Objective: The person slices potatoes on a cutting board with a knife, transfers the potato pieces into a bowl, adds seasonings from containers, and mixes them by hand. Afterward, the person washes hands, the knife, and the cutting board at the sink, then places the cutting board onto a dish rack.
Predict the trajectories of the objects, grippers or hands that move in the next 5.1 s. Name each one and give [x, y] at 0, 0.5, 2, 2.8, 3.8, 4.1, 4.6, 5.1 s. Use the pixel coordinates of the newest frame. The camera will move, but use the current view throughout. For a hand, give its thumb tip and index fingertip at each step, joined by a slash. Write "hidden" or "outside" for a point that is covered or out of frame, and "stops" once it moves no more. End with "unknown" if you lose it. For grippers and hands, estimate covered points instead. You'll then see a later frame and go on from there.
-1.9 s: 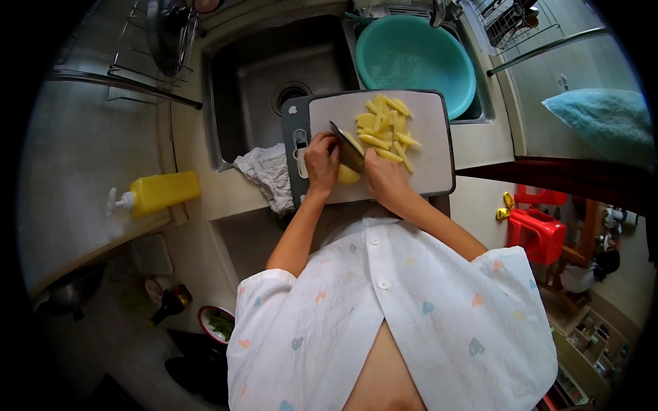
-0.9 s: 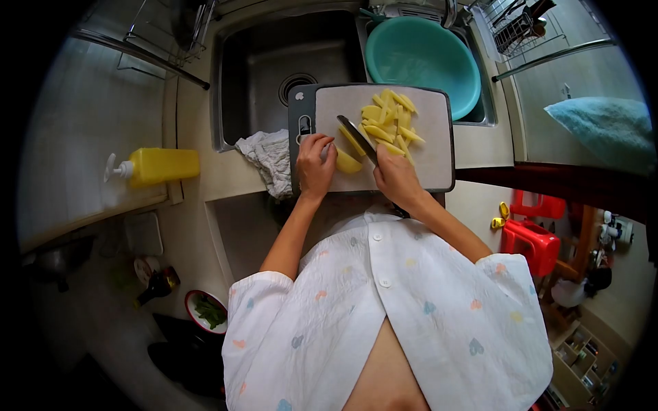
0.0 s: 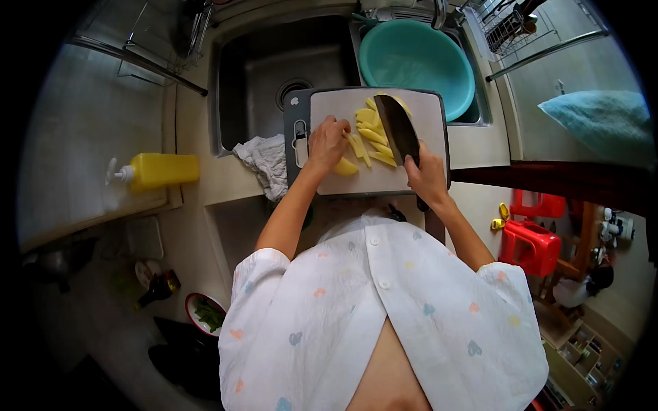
kitchen cleaver with black handle: [399, 134] [379, 150] [356, 139] [379, 152] [383, 154] [377, 151] [357, 147] [348, 139]
flat potato slice: hidden hidden hidden [298, 135] [317, 139] [330, 144] [345, 151] [343, 150]
left hand: [343, 137]/[346, 129] [315, 160]/[310, 152] [313, 151]/[308, 140] [296, 127]/[295, 122] [308, 133]/[301, 128] [318, 135]/[313, 130] [331, 145]/[326, 139] [331, 145]/[327, 141]
right hand: [408, 156]/[408, 149] [403, 175]/[401, 167] [374, 162]/[374, 157] [401, 172]/[401, 160] [405, 182]/[404, 173] [400, 176]/[399, 168] [379, 170]/[380, 162] [367, 165]/[368, 155]

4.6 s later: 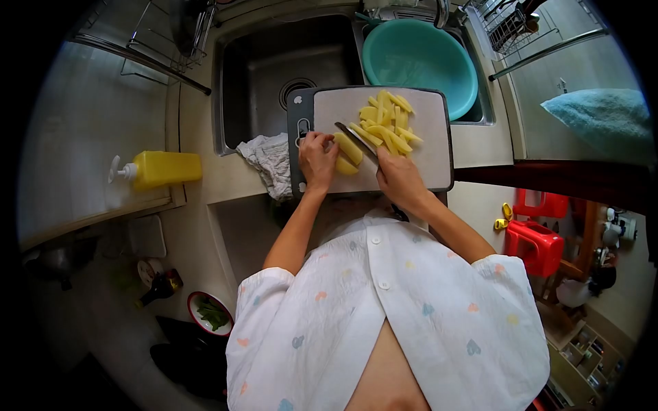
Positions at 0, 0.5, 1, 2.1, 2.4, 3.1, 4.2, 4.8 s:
kitchen cleaver with black handle: [361, 145] [351, 137] [343, 149] [361, 155] [356, 157] [346, 145] [390, 166] [397, 160]
peeled potato chunk: [347, 166] [347, 166] [347, 166] [346, 155] [345, 156] [334, 150] [340, 152] [340, 152]
flat potato slice: hidden hidden hidden hidden hidden hidden [328, 170] [383, 170]
left hand: [335, 144]/[329, 138] [334, 144]/[331, 139] [335, 148]/[332, 144] [350, 170]/[340, 157] [346, 167]/[340, 157] [347, 167]/[341, 159] [321, 165]/[320, 163] [376, 177]/[376, 171]
right hand: [382, 168]/[383, 160] [371, 163]/[372, 153] [366, 169]/[363, 156] [386, 179]/[387, 172] [384, 182]/[383, 175] [367, 164]/[364, 153] [423, 188]/[419, 180] [429, 180]/[427, 174]

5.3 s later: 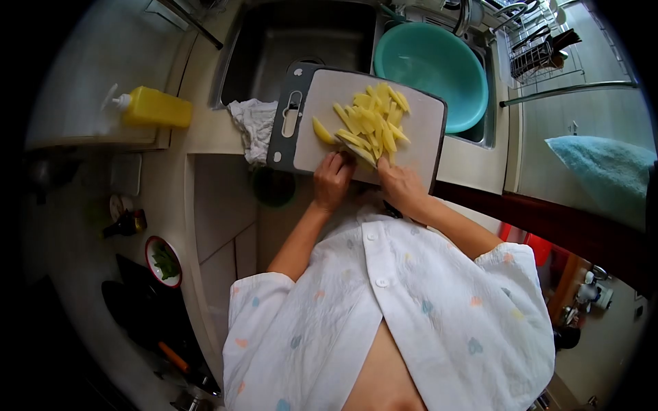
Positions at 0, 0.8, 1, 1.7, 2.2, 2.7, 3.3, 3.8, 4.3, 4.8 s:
kitchen cleaver with black handle: [359, 155] [361, 153] [367, 152] [380, 148] [363, 134] [363, 136] [328, 134] [334, 130] [340, 126] [334, 132]
left hand: [352, 166]/[352, 161] [354, 163]/[354, 158] [354, 164]/[353, 162] [320, 151]/[313, 150] [312, 139]/[317, 131] [313, 133]/[327, 127] [311, 139]/[317, 132] stops
right hand: [388, 181]/[387, 171] [389, 176]/[387, 168] [388, 171]/[389, 162] [399, 171]/[402, 166] [378, 159]/[382, 154] [376, 162]/[380, 158] [347, 161]/[348, 153] [350, 155]/[353, 147] [359, 151]/[361, 146] [355, 157]/[358, 150]

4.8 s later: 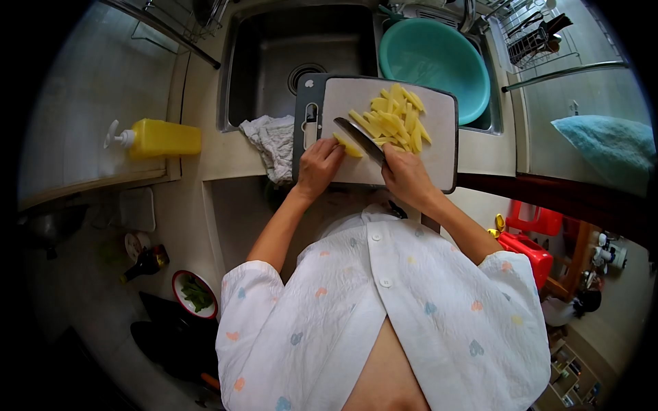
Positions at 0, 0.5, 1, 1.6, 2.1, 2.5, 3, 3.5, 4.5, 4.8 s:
kitchen cleaver with black handle: [363, 142] [351, 148] [353, 139] [357, 144] [375, 147] [380, 162] [394, 170] [391, 154] [369, 147] [364, 138]
flat potato slice: hidden hidden hidden hidden [374, 131] [370, 139] [351, 124] [346, 125] [363, 147] [357, 145]
left hand: [341, 154]/[343, 146] [340, 154]/[342, 149] [337, 160]/[339, 154] [342, 156]/[342, 150] [330, 170]/[333, 166] [368, 149]/[369, 132] [345, 124]/[351, 114] [341, 126]/[341, 111] [352, 148]/[352, 143] [352, 149]/[350, 141]
right hand: [387, 164]/[389, 157] [380, 174]/[378, 163] [375, 160]/[375, 153] [383, 167]/[384, 161] [409, 160]/[400, 147] [412, 162]/[401, 154] [420, 187]/[416, 178] [411, 173]/[411, 164] [394, 174]/[395, 167] [385, 165]/[385, 157]

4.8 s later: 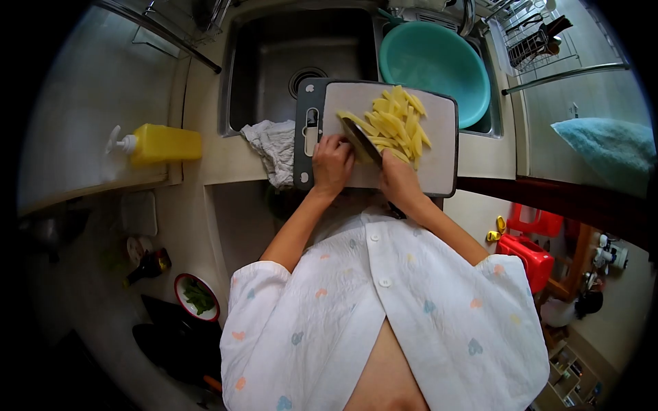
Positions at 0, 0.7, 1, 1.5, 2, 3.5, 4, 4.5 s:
kitchen cleaver with black handle: [364, 143] [364, 158] [356, 157] [369, 147] [413, 169] [480, 157] stops
pile of potato strips: [396, 122] [396, 122] [396, 122] [396, 122] [396, 122] [405, 137] [387, 136] [387, 144]
left hand: [352, 154]/[350, 146] [343, 163]/[345, 157] [342, 163]/[344, 157] [346, 161]/[347, 157] [399, 150]/[395, 139] [384, 139]/[392, 131] [348, 128]/[348, 115] [358, 128]/[360, 118]
right hand: [385, 169]/[385, 161] [387, 181]/[389, 173] [383, 179]/[383, 170] [389, 172]/[386, 160] [443, 176]/[437, 166] [410, 98]/[406, 91] [380, 110]/[385, 102] [362, 110]/[378, 103]

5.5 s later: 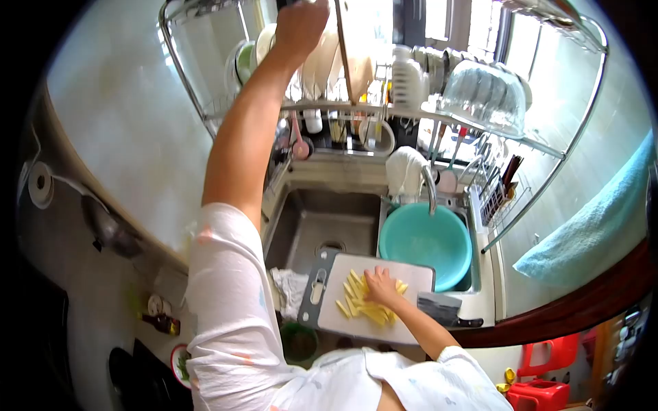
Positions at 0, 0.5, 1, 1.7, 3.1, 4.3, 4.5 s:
white enamel bowl with red rim: hidden [243, 180] [305, 283] [303, 280] [306, 286] [327, 285] [326, 287]
pile of potato strips: [370, 299] [371, 299] [372, 300] [377, 297] [358, 295] [336, 288] [334, 291]
left hand: [316, 11]/[318, 2] [201, 155]/[191, 147] [280, 299]/[278, 304] [285, 299]/[283, 302] [285, 303]/[283, 307] [303, 301]/[300, 305] [305, 302]/[301, 306]
right hand: [366, 299]/[366, 274] [366, 288]/[365, 270] [366, 288]/[369, 274] [372, 272]/[377, 265] [373, 302]/[372, 293] [339, 273]/[342, 277] [344, 285]/[345, 278]

